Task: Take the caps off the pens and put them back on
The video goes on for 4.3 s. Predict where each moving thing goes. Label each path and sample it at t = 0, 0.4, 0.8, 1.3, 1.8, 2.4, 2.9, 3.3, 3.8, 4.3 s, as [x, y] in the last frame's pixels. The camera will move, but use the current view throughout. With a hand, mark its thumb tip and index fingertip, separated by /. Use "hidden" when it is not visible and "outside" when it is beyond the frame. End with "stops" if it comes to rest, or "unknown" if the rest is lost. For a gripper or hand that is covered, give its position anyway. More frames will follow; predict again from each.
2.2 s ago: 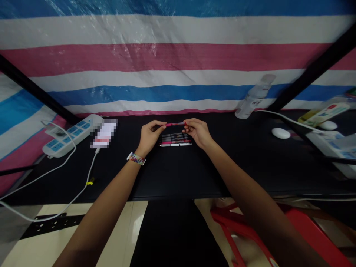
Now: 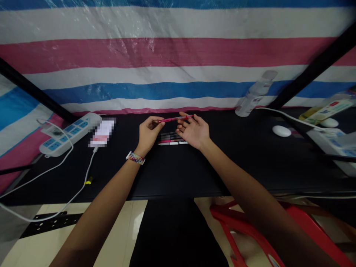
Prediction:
pink pen: [175, 119] [175, 119] [174, 119] [174, 119] [176, 119] [176, 118] [174, 118] [173, 127] [173, 129] [173, 130]
left hand: [165, 122]/[163, 119] [166, 122]/[164, 120] [166, 123]/[164, 120] [165, 122]/[164, 120] [166, 122]/[164, 120] [166, 122]/[164, 120] [163, 122]/[162, 119] [163, 126]/[164, 125] [162, 131]/[165, 131] [160, 131]/[165, 131]
right hand: [192, 114]/[182, 113] [191, 114]/[183, 114] [193, 113]/[182, 114] [191, 114]/[182, 113] [192, 110]/[181, 112] [190, 111]/[181, 113] [184, 116]/[184, 115] [182, 128]/[179, 124] [181, 130]/[177, 130] [183, 129]/[177, 130]

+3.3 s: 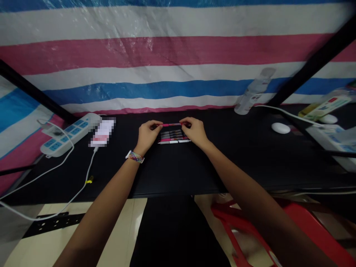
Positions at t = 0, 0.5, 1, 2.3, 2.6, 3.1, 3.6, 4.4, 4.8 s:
white pen: [174, 142] [174, 142] [174, 142] [174, 142] [174, 142] [172, 143] [169, 143] [172, 149] [173, 131]
left hand: [162, 125]/[163, 124] [162, 130]/[165, 130] [160, 130]/[165, 130] [159, 120]/[163, 121] [159, 120]/[163, 121] [156, 120]/[161, 121] [156, 120]/[162, 121] [156, 120]/[162, 122] [170, 125]/[171, 129]
right hand: [182, 126]/[179, 123] [180, 128]/[176, 129] [182, 128]/[177, 128] [182, 125]/[178, 121] [181, 125]/[177, 122] [172, 137]/[170, 142] [169, 141]/[169, 147] [173, 152]/[173, 150] [174, 132]/[173, 133]

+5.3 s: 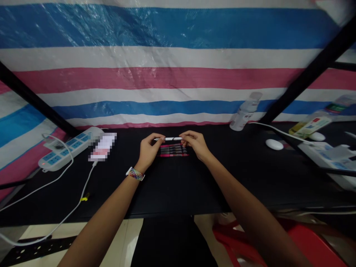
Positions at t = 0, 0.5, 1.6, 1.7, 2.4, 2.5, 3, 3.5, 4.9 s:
white pen: [174, 139] [171, 139] [172, 134] [172, 134] [178, 133] [179, 132] [182, 132] [182, 132] [173, 136]
left hand: [164, 136]/[165, 138] [160, 134]/[161, 142] [163, 134]/[161, 135] [160, 132]/[160, 143] [157, 134]/[156, 133] [157, 134]/[156, 133] [155, 134]/[156, 135] [156, 131]/[156, 139] [161, 135]/[162, 133]
right hand: [180, 135]/[180, 136] [177, 136]/[178, 134] [183, 132]/[184, 131] [184, 132]/[184, 131] [189, 131]/[188, 130] [191, 131]/[189, 130] [195, 130]/[193, 130] [195, 130]/[194, 130] [184, 133]/[183, 133]

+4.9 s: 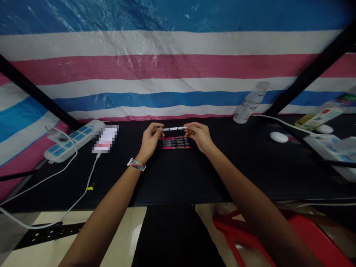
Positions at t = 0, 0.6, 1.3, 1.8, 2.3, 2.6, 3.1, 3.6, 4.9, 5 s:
right hand: [186, 125]/[185, 125] [186, 125]/[185, 125] [185, 124]/[184, 125] [188, 123]/[183, 124] [190, 122]/[183, 121] [190, 123]/[185, 120] stops

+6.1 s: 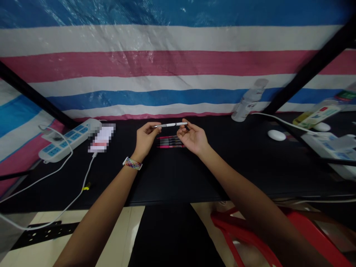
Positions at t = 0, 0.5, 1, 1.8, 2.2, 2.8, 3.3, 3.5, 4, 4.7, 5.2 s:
pink pen: [171, 136] [171, 136] [171, 136] [171, 136] [171, 136] [171, 136] [172, 139] [172, 143] [175, 144] [175, 145] [173, 150]
white pen: [172, 125] [172, 124] [172, 125] [172, 131] [171, 133] [171, 134] [172, 137] [172, 141] [175, 141] [175, 141] [173, 147]
pink pen: [172, 146] [172, 146] [172, 146] [172, 146] [172, 146] [172, 146] [173, 150] [173, 155] [174, 156] [175, 157] [173, 162]
bunch of black pens: [172, 142] [172, 142] [172, 142] [172, 142] [172, 142] [172, 142] [173, 145] [173, 150] [174, 151] [175, 151] [173, 156]
left hand: [162, 127]/[161, 124] [162, 127]/[161, 124] [162, 128]/[161, 124] [161, 132]/[163, 130] [160, 135]/[163, 133] [160, 126]/[161, 121] [161, 128]/[164, 126] [161, 133]/[164, 131] [165, 139]/[169, 136] [165, 138]/[169, 137] [163, 142]/[168, 143]
right hand: [187, 122]/[184, 117] [187, 123]/[185, 117] [187, 122]/[184, 119] [184, 131]/[179, 128] [182, 134]/[177, 134] [182, 129]/[177, 123] [181, 133]/[176, 126] [181, 136]/[175, 129] [182, 134]/[177, 130] [182, 136]/[175, 132] [179, 142]/[172, 139]

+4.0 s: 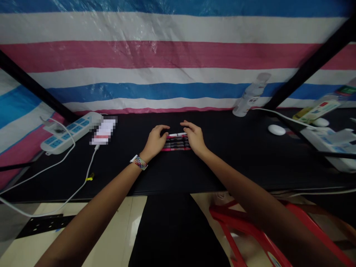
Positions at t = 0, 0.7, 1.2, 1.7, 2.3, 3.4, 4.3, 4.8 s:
pink pen: [176, 149] [177, 150] [175, 155] [173, 156] [171, 153] [172, 121] [172, 121] [171, 119]
left hand: [167, 132]/[171, 129] [167, 132]/[171, 131] [165, 135]/[170, 136] [163, 136]/[169, 136] [161, 134]/[166, 134] [165, 120]/[165, 125] [163, 120]/[162, 124] [160, 119]/[158, 118]
right hand: [183, 128]/[179, 124] [183, 130]/[177, 126] [181, 135]/[174, 133] [178, 157]/[175, 162] [179, 154]/[176, 157] [178, 121]/[180, 120] [180, 119]/[181, 119] [183, 117]/[183, 117]

